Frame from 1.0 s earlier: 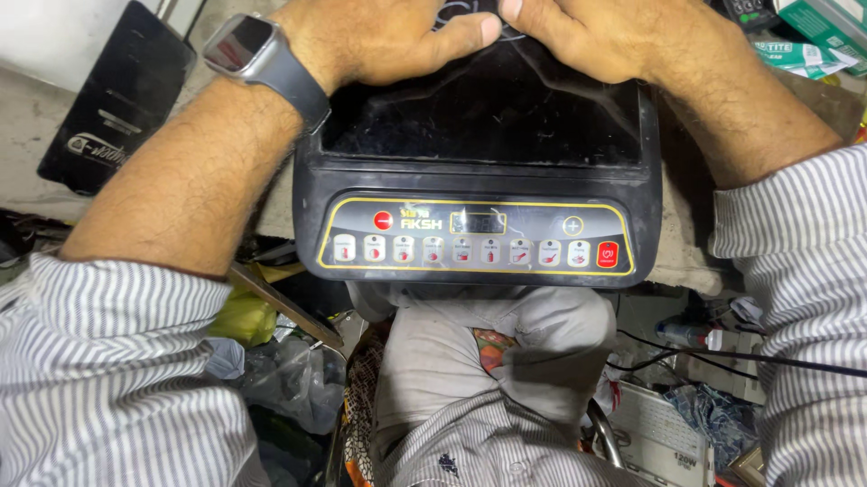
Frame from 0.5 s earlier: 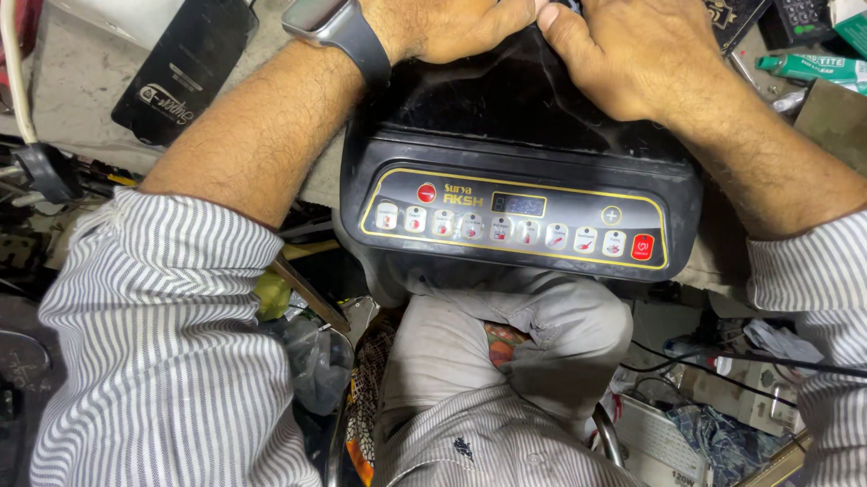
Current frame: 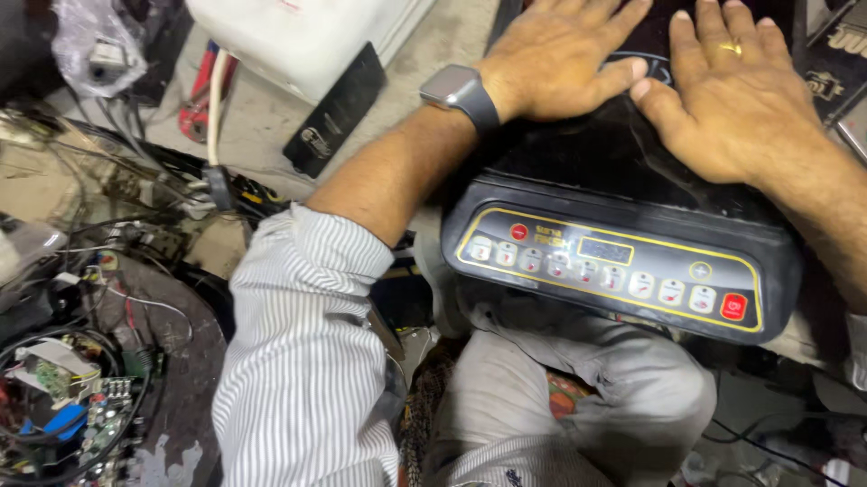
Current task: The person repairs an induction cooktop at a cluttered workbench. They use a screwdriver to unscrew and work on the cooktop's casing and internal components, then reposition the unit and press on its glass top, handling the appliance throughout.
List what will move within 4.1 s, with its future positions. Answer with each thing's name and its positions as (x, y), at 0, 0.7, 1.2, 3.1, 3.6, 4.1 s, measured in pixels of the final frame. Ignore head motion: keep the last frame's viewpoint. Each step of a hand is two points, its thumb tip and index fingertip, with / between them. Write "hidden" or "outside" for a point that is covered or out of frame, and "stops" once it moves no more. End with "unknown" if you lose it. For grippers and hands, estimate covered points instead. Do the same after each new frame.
black induction cooktop: (634, 146) (634, 146) (634, 146) (634, 146) (614, 153) (596, 165)
right hand: (640, 88)/(687, 10) (650, 86)/(686, 13) (641, 89)/(681, 15) (664, 83)/(706, 8) (670, 73)/(707, 0) (655, 71)/(699, 1)

